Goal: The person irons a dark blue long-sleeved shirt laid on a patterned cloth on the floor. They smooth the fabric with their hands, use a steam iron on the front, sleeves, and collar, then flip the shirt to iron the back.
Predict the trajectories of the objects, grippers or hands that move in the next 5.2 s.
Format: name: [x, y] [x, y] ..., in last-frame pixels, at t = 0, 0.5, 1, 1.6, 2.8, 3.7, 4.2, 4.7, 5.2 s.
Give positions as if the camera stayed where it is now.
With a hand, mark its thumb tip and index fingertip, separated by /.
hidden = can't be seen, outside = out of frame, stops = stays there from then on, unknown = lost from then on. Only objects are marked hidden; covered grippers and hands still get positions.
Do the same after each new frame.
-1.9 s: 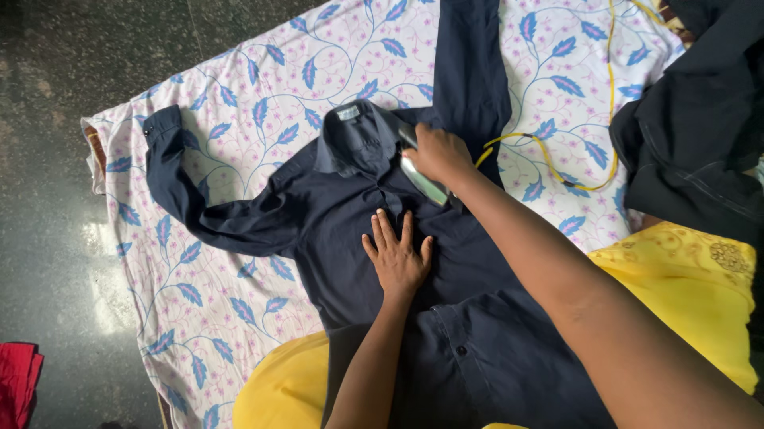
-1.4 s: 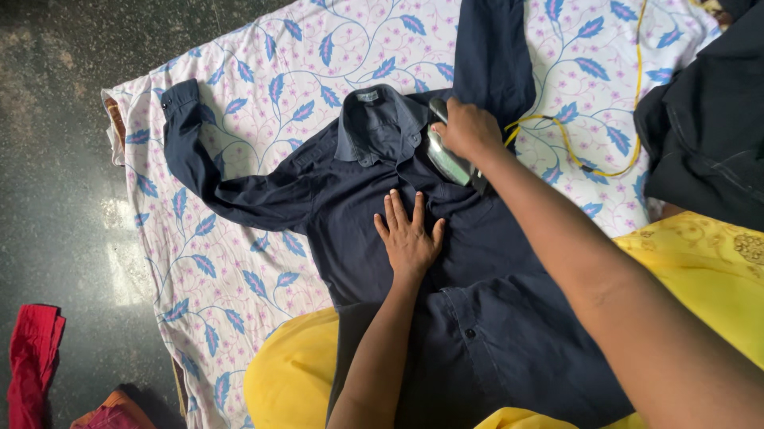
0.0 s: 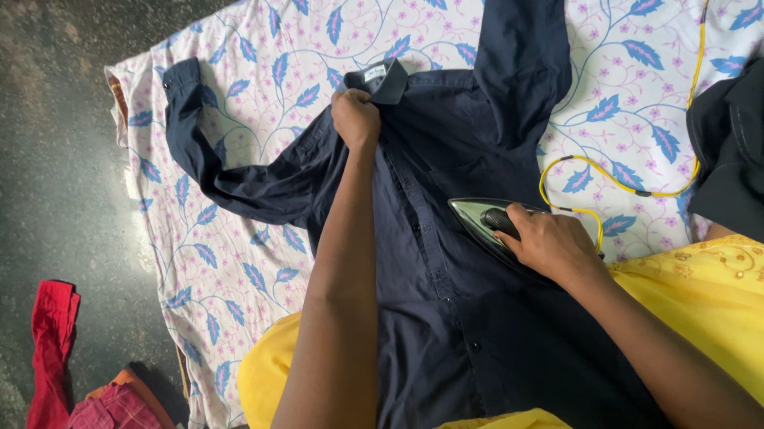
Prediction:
dark blue long-sleeved shirt: [436, 238] [424, 250] [429, 250] [421, 232] [420, 232] [420, 251] [417, 324] [433, 354] [493, 278]
iron with yellow cord: [499, 229] [455, 222] [463, 361] [392, 283] [492, 236] [687, 284] stops
left hand: [362, 104]/[367, 97] [442, 280]/[440, 243] [429, 268]/[423, 252] [420, 235]/[416, 230] [423, 245]/[412, 230] [418, 259]/[412, 247] outside/[647, 394] [680, 352]/[686, 304] unknown
right hand: [497, 233]/[516, 209] [455, 175]/[478, 162] [476, 261]/[494, 235] [421, 195]/[443, 167] [511, 185]/[519, 159] [615, 228]/[637, 205] [594, 373]/[587, 354] [492, 408]/[499, 347] [470, 340]/[472, 305]

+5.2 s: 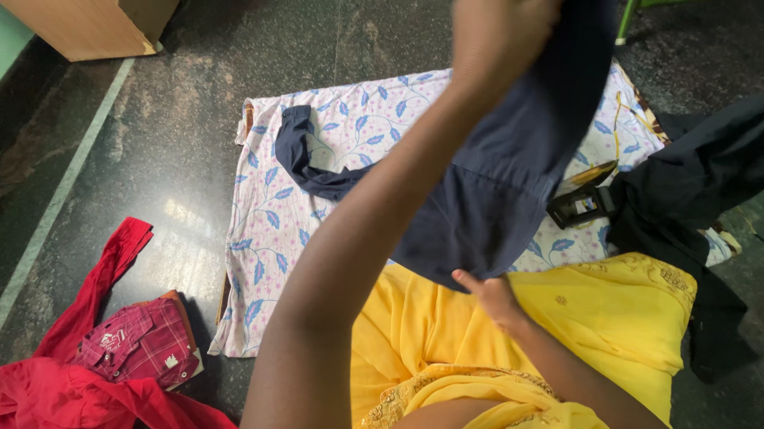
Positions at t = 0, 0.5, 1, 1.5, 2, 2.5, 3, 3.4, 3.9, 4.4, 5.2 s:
dark blue long-sleeved shirt: [495, 173] [504, 299] [486, 54] [472, 290] [477, 11] [428, 168] [421, 148] [439, 62] [441, 159] [447, 147] [424, 145]
left hand: outside [307, 294]/[315, 300] [347, 26]/[345, 8] [310, 311]/[322, 297] outside [379, 244]/[374, 246] [365, 96]/[369, 97] [345, 117]/[346, 115] [357, 247]/[355, 245] [433, 250]/[425, 248] [446, 216]/[441, 217]
right hand: [460, 274]/[465, 261] [651, 233]/[639, 218] outside [666, 232]/[653, 211] outside [541, 240]/[531, 236] [585, 160]/[582, 157] [558, 143]/[559, 131] [541, 260]/[531, 249] [486, 247]/[480, 241] [435, 110]/[443, 99]

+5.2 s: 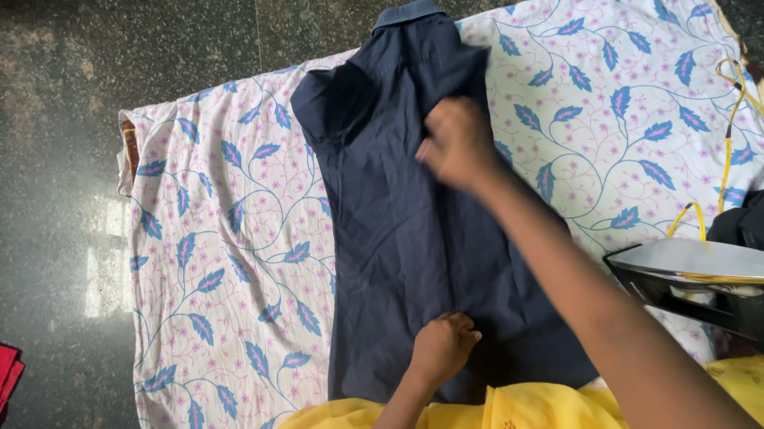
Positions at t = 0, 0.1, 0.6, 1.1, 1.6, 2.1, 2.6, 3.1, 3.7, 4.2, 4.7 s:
dark blue long-sleeved shirt: [424, 214] [425, 221] [432, 223] [433, 216] [428, 209] [438, 218] [407, 209] [422, 211] [410, 201] [427, 201] [446, 202]
left hand: [478, 331]/[470, 326] [479, 332]/[471, 326] [488, 338]/[479, 329] [496, 343]/[483, 329] [503, 343]/[489, 329] [507, 349]/[492, 333] [513, 349]/[498, 331] [509, 350]/[493, 333] [510, 335]/[503, 312] [482, 342]/[468, 323] [492, 371]/[476, 359]
right hand: [430, 149]/[441, 128] [410, 189]/[413, 173] [486, 111]/[506, 72] [497, 47]/[511, 23] [348, 107]/[339, 89] [403, 113]/[411, 95] [225, 96]/[229, 74] [414, 123]/[414, 116] [201, 213]/[194, 171] [479, 324]/[474, 289] [530, 140]/[540, 120]

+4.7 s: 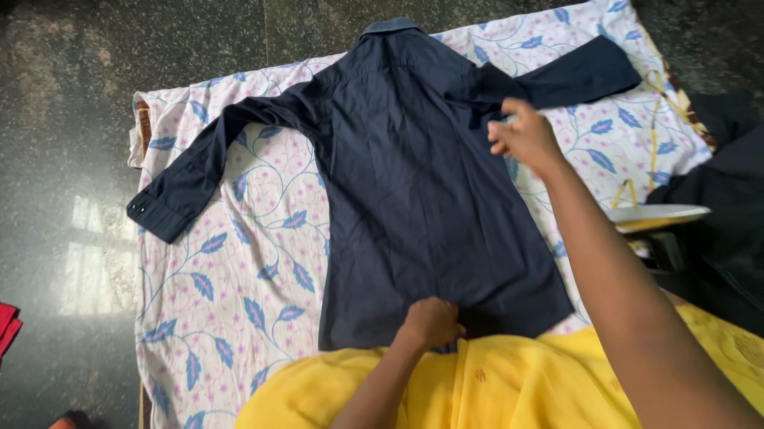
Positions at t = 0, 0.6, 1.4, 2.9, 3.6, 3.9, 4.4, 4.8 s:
dark blue long-sleeved shirt: [424, 185] [405, 166] [424, 188] [436, 191] [422, 202] [423, 206] [417, 202] [418, 203]
left hand: [463, 331]/[449, 323] [465, 361]/[467, 349] [378, 279]/[373, 274] [446, 333]/[445, 323] [424, 289]/[426, 284] [428, 289]/[437, 286] [431, 295]/[439, 291] [431, 301]/[440, 296]
right hand: [493, 128]/[502, 113] [453, 77]/[487, 42] [540, 275]/[557, 256] [482, 348]/[477, 344] [446, 344]/[441, 328] [415, 323]/[411, 314] [420, 337]/[423, 335] [451, 346]/[445, 332]

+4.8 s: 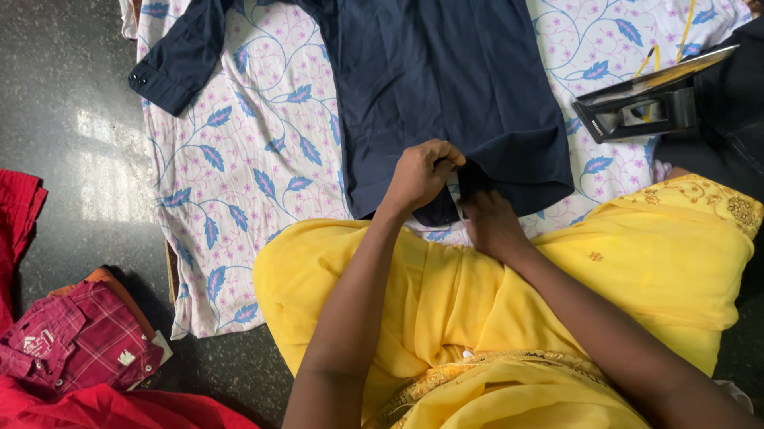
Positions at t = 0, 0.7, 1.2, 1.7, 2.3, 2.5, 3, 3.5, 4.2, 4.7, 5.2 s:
dark blue long-sleeved shirt: [439, 72] [442, 69] [440, 69] [442, 69] [440, 78] [434, 76] [436, 84] [435, 92] [430, 82] [424, 83] [424, 83]
left hand: [449, 162]/[458, 157] [450, 161]/[461, 155] [452, 163]/[462, 158] [458, 166]/[469, 161] [459, 172]/[471, 167] [456, 185]/[470, 183] [451, 219]/[464, 220] [369, 201]/[336, 179] [373, 194]/[370, 195] [398, 214]/[395, 212] [519, 256]/[520, 245]
right hand: [465, 220]/[461, 207] [478, 221]/[476, 216] [466, 214]/[463, 203] [462, 228]/[466, 219] [470, 243]/[466, 232] [463, 241]/[457, 222] [519, 212]/[547, 179] [516, 201]/[533, 168] [512, 196]/[526, 163] [513, 191]/[527, 161] [507, 194]/[524, 162]

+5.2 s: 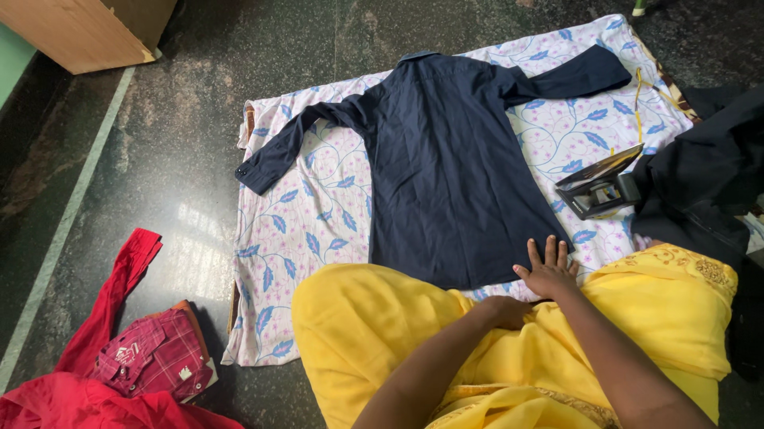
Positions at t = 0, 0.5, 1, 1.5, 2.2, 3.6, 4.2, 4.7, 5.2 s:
iron with yellow cord: [599, 186] [599, 186] [599, 186] [560, 163] [464, 134] [474, 111] [482, 205] [466, 161] [447, 116]
left hand: [525, 328]/[528, 320] [520, 344]/[506, 333] [486, 305]/[477, 290] [436, 247]/[427, 242] [443, 244]/[437, 230] [448, 240]/[442, 228] stops
right hand: [515, 268]/[531, 241] [514, 267]/[531, 240] [560, 241]/[605, 226] [560, 183]/[580, 180] [470, 133]/[489, 135] [484, 109]/[504, 108] [495, 206]/[516, 207] [477, 161]/[497, 162] [457, 113]/[474, 113]

